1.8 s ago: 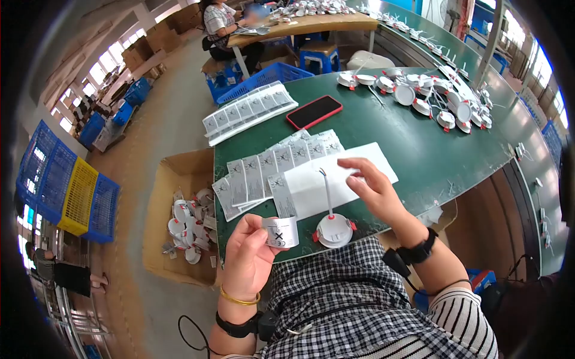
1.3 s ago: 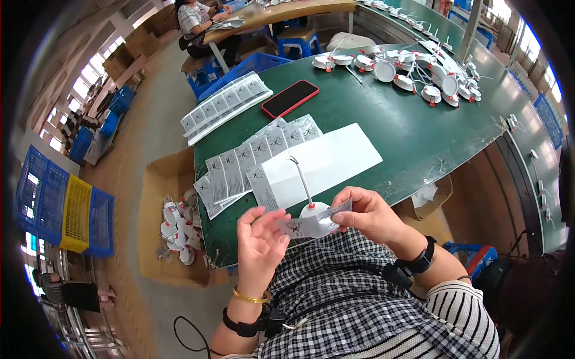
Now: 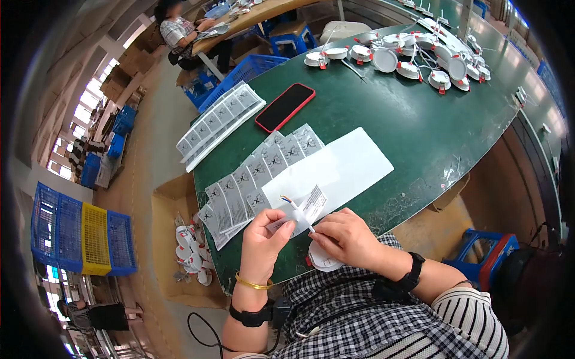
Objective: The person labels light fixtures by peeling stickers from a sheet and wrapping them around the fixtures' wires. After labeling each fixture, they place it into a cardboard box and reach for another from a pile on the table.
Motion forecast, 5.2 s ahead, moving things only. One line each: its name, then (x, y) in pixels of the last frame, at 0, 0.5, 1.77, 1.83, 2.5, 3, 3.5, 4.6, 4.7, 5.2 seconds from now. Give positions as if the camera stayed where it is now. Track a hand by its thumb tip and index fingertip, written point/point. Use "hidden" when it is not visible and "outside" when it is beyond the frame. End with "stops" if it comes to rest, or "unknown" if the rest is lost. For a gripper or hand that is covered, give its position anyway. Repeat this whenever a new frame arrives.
white round light fixture with red clips: (324, 256) (325, 256) (326, 254) (326, 255) (327, 254) (326, 254) (326, 254) (316, 255) stops
grey printed sticker label: (304, 211) (301, 210) (302, 210) (303, 210) (303, 211) (303, 211) (303, 211) (282, 217) (281, 218) (290, 215)
left hand: (291, 224)/(287, 217) (293, 222)/(286, 209) (295, 216)/(292, 215) (295, 216)/(292, 215) (294, 217)/(292, 216) (294, 217)/(292, 216) (293, 216)/(291, 215) (290, 214)/(290, 213) (289, 216)/(289, 214) (275, 221)/(277, 216)
right hand: (318, 239)/(319, 235) (318, 240)/(321, 236) (318, 237)/(322, 236) (319, 237)/(323, 235) (318, 237)/(322, 235) (318, 237)/(323, 235) (318, 238)/(321, 234) (300, 218)/(305, 212) (299, 217)/(305, 212) (309, 210)/(312, 209)

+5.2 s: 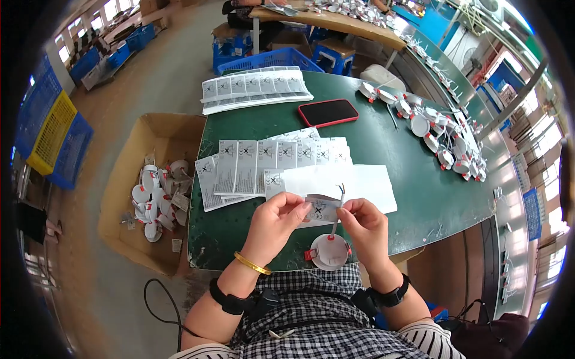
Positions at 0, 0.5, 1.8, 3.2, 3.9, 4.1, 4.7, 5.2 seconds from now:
white round light fixture with red clips: (330, 251) (329, 252) (333, 246) (344, 252) (350, 259) (355, 258) (358, 265) (362, 264)
grey printed sticker label: (322, 209) (323, 206) (333, 205) (343, 210) (349, 218) (350, 218) (355, 221) (351, 224)
left hand: (308, 208)/(306, 204) (309, 203)/(308, 203) (321, 201)/(317, 200) (329, 205)/(318, 197) (349, 220)/(349, 220) (344, 210)/(345, 214) (354, 228)/(352, 233) (355, 228)/(354, 228)
right hand: (340, 212)/(341, 212) (340, 212)/(342, 211) (349, 208)/(350, 208) (361, 212)/(360, 212) (368, 217)/(366, 218) (369, 217)/(366, 219) (374, 220)/(372, 222) (371, 225)/(368, 225)

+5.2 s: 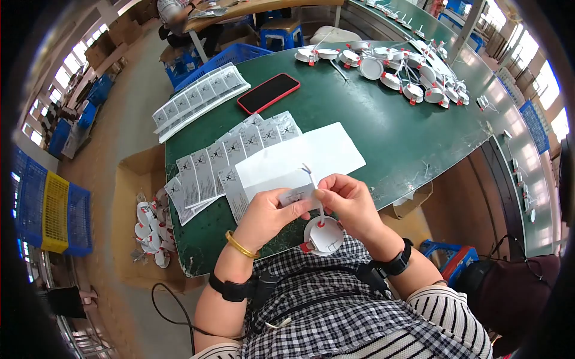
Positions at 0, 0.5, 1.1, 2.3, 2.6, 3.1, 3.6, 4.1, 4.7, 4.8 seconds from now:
white round light fixture with red clips: (323, 235) (329, 232) (342, 244) (348, 244) (340, 251) (338, 250) (181, 193) hidden hidden hidden
grey printed sticker label: (298, 197) (301, 194) (305, 212) (308, 213) (306, 211) (315, 204) (155, 203) hidden hidden hidden
white round light fixture with red clips: (412, 92) (412, 92) (412, 92) (412, 92) (412, 92) (412, 92) (412, 92) (413, 94) (350, 178) (317, 217)
left hand: (301, 200)/(306, 199) (302, 202)/(306, 201) (311, 208)/(307, 207) (314, 226)/(315, 222) (303, 222)/(308, 223) (265, 202)/(272, 205) (152, 216)/(153, 211) (116, 228)/(114, 226) (185, 218)/(190, 211) (246, 236)/(249, 228)
right hand: (320, 192)/(319, 193) (317, 203)/(318, 206) (323, 220)/(324, 218) (327, 219)/(326, 212) (326, 213)/(327, 216) (328, 209)/(329, 216) (367, 124)/(364, 117) (408, 81)/(409, 77) (379, 144)/(360, 144) (340, 180)/(323, 182)

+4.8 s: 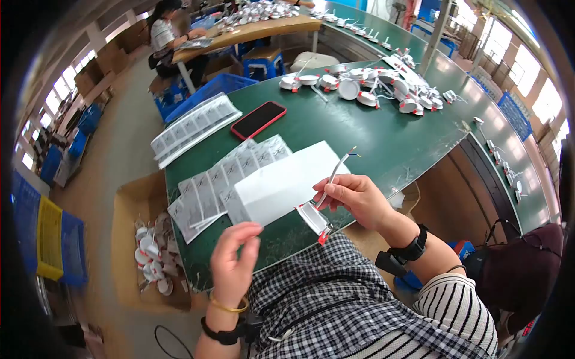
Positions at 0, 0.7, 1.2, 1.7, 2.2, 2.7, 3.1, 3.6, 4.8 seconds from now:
white round light fixture with red clips: (314, 220) (294, 233) (295, 231) (298, 231) stops
grey printed sticker label: (235, 206) (235, 206) (235, 206) (235, 206) (235, 206) (264, 202) (267, 199) (269, 200) (159, 204)
white sticker backing sheet: (286, 184) (286, 184) (286, 184) (286, 184) (286, 184) (311, 184) (312, 184) (313, 183) (434, 225)
left hand: (254, 239)/(256, 232) (299, 248)/(293, 229) (300, 247)/(298, 226) (302, 247)/(301, 224) (304, 247)/(303, 226) (244, 185)/(242, 182) (257, 175)/(256, 174) (259, 175)/(258, 173) (131, 224)/(135, 213)
right hand: (330, 183)/(316, 188) (281, 209)/(286, 208) (278, 194)/(280, 205) (293, 174)/(284, 173) (291, 178)/(285, 185) (353, 164)/(346, 145) (357, 159)/(352, 145) (357, 158)/(352, 145) (439, 244)/(440, 244)

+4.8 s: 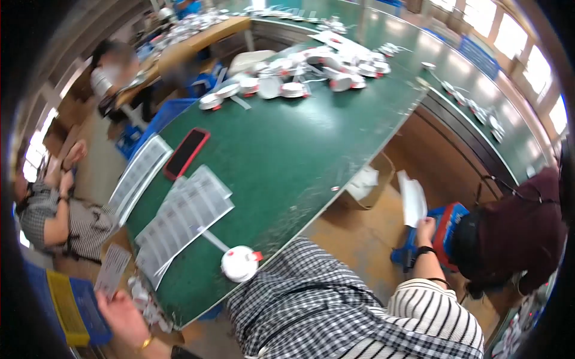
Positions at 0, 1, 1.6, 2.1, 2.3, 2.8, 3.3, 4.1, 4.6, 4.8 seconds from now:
grey printed sticker label: (112, 270) (185, 262) (203, 285) (220, 279) (229, 275) (215, 266) (207, 243) (208, 238) stops
left hand: (99, 292)/(99, 282) (145, 274)/(144, 265) (184, 308)/(162, 284) (213, 289)/(211, 278) (216, 284)/(214, 277) (200, 280)/(200, 275) (194, 251)/(194, 249) (194, 244)/(196, 244) stops
right hand: (422, 219)/(424, 218) (316, 213)/(303, 195) (218, 278)/(218, 273) (229, 271)/(233, 264) (235, 263)/(235, 257) (233, 251)/(226, 244) (220, 260)/(225, 258) stops

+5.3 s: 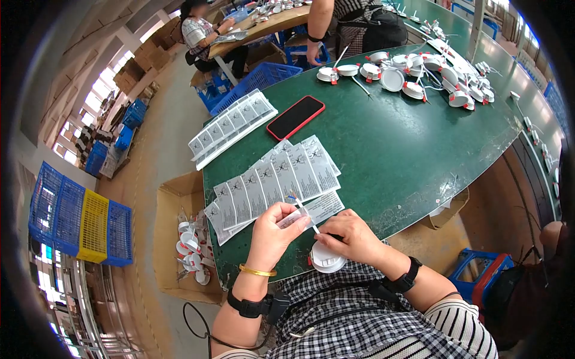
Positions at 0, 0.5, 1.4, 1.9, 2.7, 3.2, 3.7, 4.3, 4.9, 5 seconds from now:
white round light fixture with red clips: (328, 255) (328, 255) (325, 253) (327, 251) (331, 246) stops
grey printed sticker label: (314, 212) (313, 211) (301, 215) (298, 219) (305, 214) (307, 214) (310, 214) (311, 212) (312, 208) (312, 207)
left hand: (307, 220)/(299, 214) (300, 215)/(299, 215) (298, 216)/(299, 216) (298, 220)/(297, 214) (288, 217)/(290, 216) (293, 217)/(289, 217) (296, 217)/(292, 217) (299, 214)/(295, 214) stops
right hand: (322, 240)/(324, 237) (322, 241)/(324, 238) (311, 220)/(314, 214) (315, 218)/(318, 213) (321, 214)/(325, 212) (323, 215)/(325, 212) (323, 214)/(328, 213) (326, 209)/(329, 209) (327, 203)/(329, 205) (327, 203)/(329, 204)

